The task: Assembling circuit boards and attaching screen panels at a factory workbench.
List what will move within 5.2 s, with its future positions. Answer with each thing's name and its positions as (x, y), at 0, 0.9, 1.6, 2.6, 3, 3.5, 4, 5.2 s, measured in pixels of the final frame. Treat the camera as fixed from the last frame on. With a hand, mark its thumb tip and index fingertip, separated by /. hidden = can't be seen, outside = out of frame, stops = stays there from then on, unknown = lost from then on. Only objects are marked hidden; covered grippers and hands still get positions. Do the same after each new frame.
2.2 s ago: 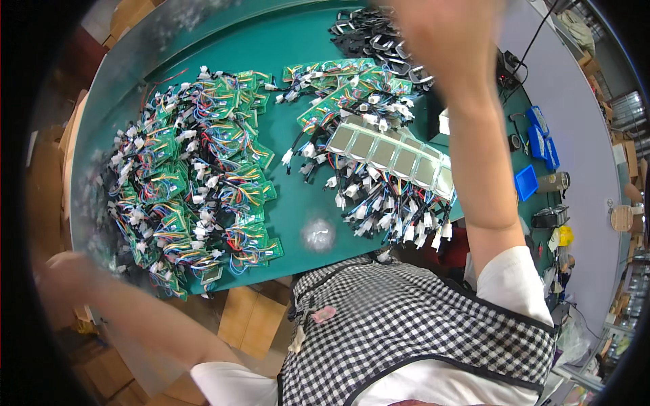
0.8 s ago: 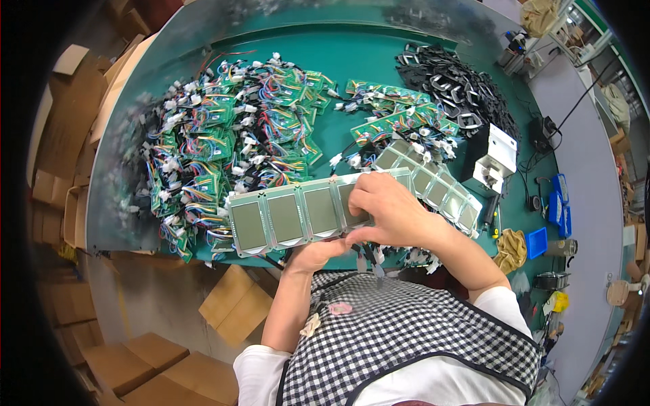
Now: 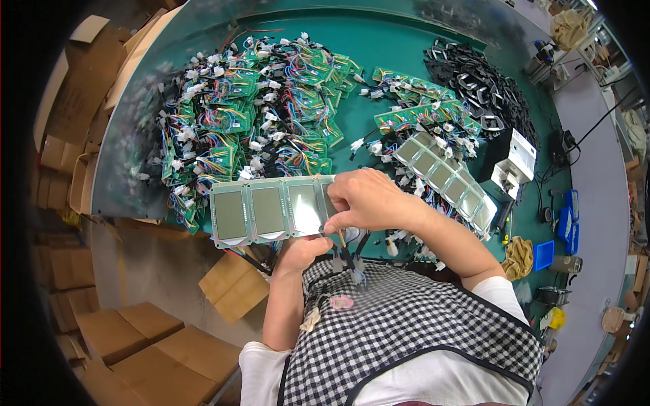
circuit board strip with LCD screens and wires: (305, 208) (285, 207) (254, 205) (258, 206) (266, 206) (231, 202) (259, 210) (272, 216)
left hand: (328, 243)/(331, 206) (320, 235)/(320, 207) (275, 219)/(264, 194) (278, 221)/(258, 187) (287, 225)/(268, 192) (246, 216)/(233, 198) (274, 225)/(258, 194) (264, 232)/(251, 202)
right hand: (333, 229)/(355, 209) (338, 196)/(332, 169) (369, 184)/(371, 188) (317, 214)/(328, 194) (323, 213)/(335, 201) (362, 221)/(360, 219) (336, 223)/(351, 203) (333, 203)/(329, 191)

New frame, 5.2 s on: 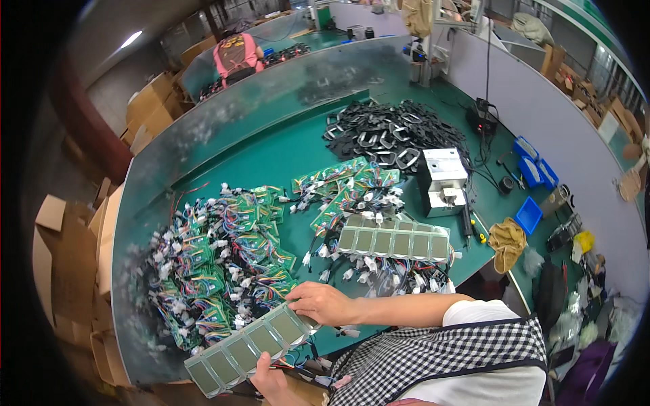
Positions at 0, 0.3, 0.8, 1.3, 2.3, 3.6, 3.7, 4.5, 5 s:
circuit board strip with LCD screens and wires: (254, 346) (251, 346) (245, 347) (247, 349) (243, 352) (277, 338) (276, 338) (291, 332) (288, 335)
left hand: (265, 356)/(247, 339) (261, 352)/(246, 339) (259, 358)/(238, 343) (262, 360)/(241, 343) (262, 352)/(249, 343) (316, 334)/(297, 323) (313, 334)/(296, 324) (315, 330)/(296, 320) (316, 330)/(307, 322)
right hand: (301, 315)/(293, 308) (303, 306)/(304, 301) (313, 303)/(309, 300) (315, 299)/(311, 297) (346, 311)/(345, 300) (287, 344)/(288, 335) (286, 334)/(288, 328) (286, 364)/(285, 339) (281, 331)/(274, 317)

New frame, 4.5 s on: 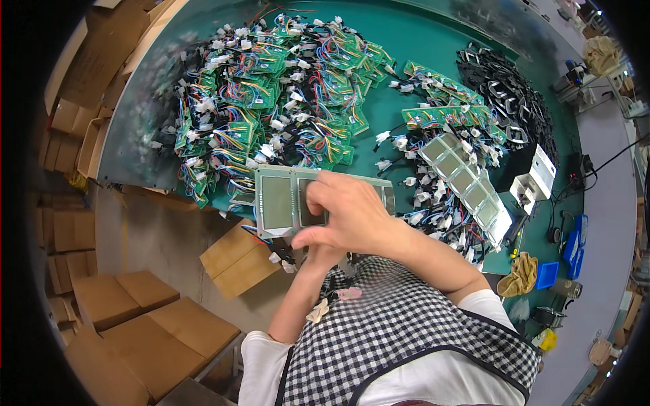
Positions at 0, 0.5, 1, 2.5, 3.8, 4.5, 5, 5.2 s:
circuit board strip with LCD screens and wires: (330, 205) (322, 205) (326, 207) (278, 197) (341, 205) (342, 207) (348, 216) (348, 219)
left hand: (349, 217)/(337, 193) (353, 218)/(345, 203) (354, 228)/(336, 196) (286, 206)/(289, 204) (362, 221)/(358, 217) (368, 230)/(362, 220) (369, 240)/(366, 236) (369, 243)/(367, 240)
right hand: (307, 241)/(328, 212) (325, 198)/(328, 178) (324, 207)/(322, 184) (376, 191)/(379, 192) (298, 223)/(307, 193) (311, 210)/(317, 195) (327, 184)/(323, 174) (328, 184)/(324, 175)

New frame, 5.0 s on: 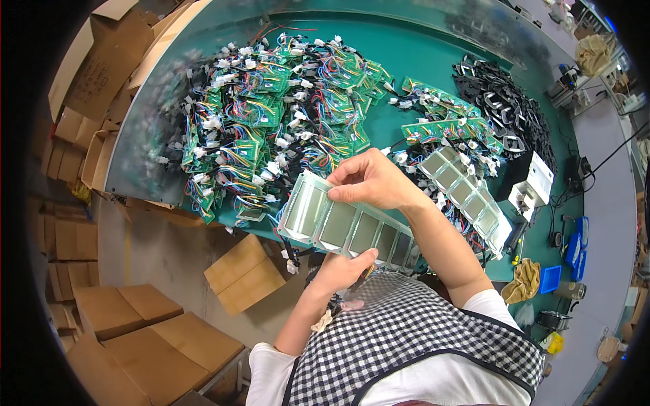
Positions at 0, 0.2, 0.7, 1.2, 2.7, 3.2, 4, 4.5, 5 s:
circuit board strip with LCD screens and wires: (352, 228) (352, 232) (352, 232) (353, 234) (349, 232) (350, 232) (337, 231) (337, 227) (321, 213)
left hand: (372, 252)/(369, 248) (373, 254)/(371, 252) (373, 256)/(372, 254) (374, 258)/(373, 255) (372, 253)/(369, 254) (373, 253)/(370, 255) (357, 253)/(355, 257) (357, 240)/(359, 243) (276, 223)/(279, 222)
right hand: (333, 198)/(328, 189) (333, 198)/(329, 190) (330, 201)/(329, 192) (329, 203)/(327, 195) (329, 200)/(326, 193) (328, 202)/(327, 194) (311, 203)/(312, 199) (296, 211)/(318, 192) (313, 240)/(324, 234)

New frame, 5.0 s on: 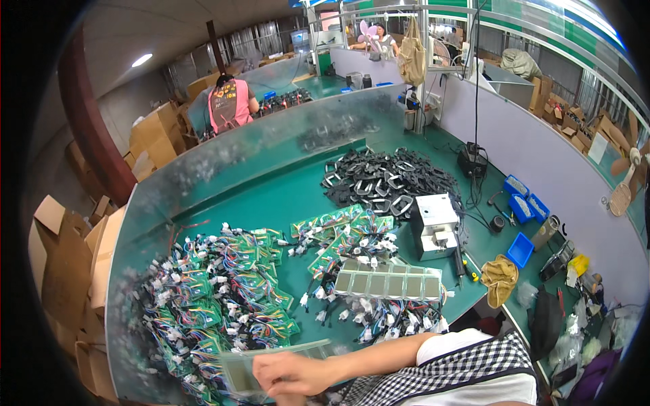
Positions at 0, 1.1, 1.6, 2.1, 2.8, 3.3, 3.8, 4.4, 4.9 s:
circuit board strip with LCD screens and wires: (279, 367) (280, 344) (302, 346) (291, 337) (294, 329) (296, 329) (305, 329) (293, 327) (260, 314)
left hand: (261, 388)/(263, 386) (224, 397)/(229, 370) (262, 387)/(259, 371) (275, 369)/(271, 360) (281, 361)/(273, 353) (292, 349)/(280, 341) (274, 341)/(293, 323) (295, 337)/(288, 335) (266, 316)/(257, 315)
right hand: (271, 387)/(276, 381) (336, 309)/(322, 298) (333, 312)/(322, 296) (313, 302)/(302, 284) (316, 308)/(309, 291) (316, 318)/(315, 303) (310, 324)/(302, 313) (304, 322)/(297, 309) (260, 316)/(252, 296)

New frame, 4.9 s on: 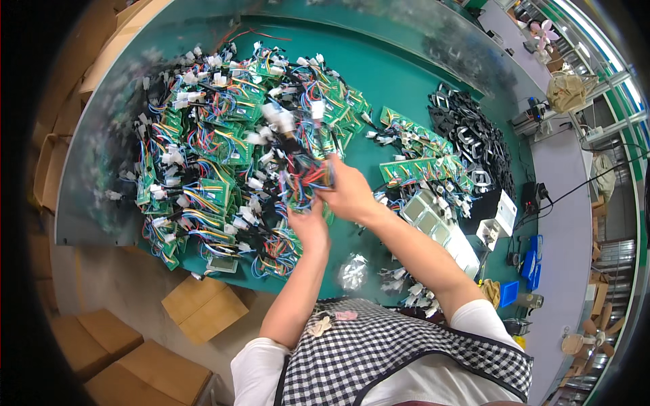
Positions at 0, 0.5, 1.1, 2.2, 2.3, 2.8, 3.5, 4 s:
circuit board strip with LCD screens and wires: (313, 188) (317, 166) stops
circuit board strip with LCD screens and wires: (441, 231) (441, 231) (441, 240) (423, 262) (388, 261) (357, 266) (340, 270) (337, 278)
left hand: (318, 195)/(304, 185) (317, 199)/(309, 188) (339, 177)/(329, 146) (417, 307)/(421, 258) (390, 289)/(387, 257) (379, 290)/(374, 278) (371, 296)/(362, 264) (374, 296)/(363, 260)
right hand: (317, 193)/(322, 163) (341, 155)/(337, 129) (431, 255)/(453, 229) (417, 293)/(435, 252) (424, 281)/(444, 249) (368, 302)/(385, 276) (373, 267)/(376, 242) (366, 278)/(372, 259)

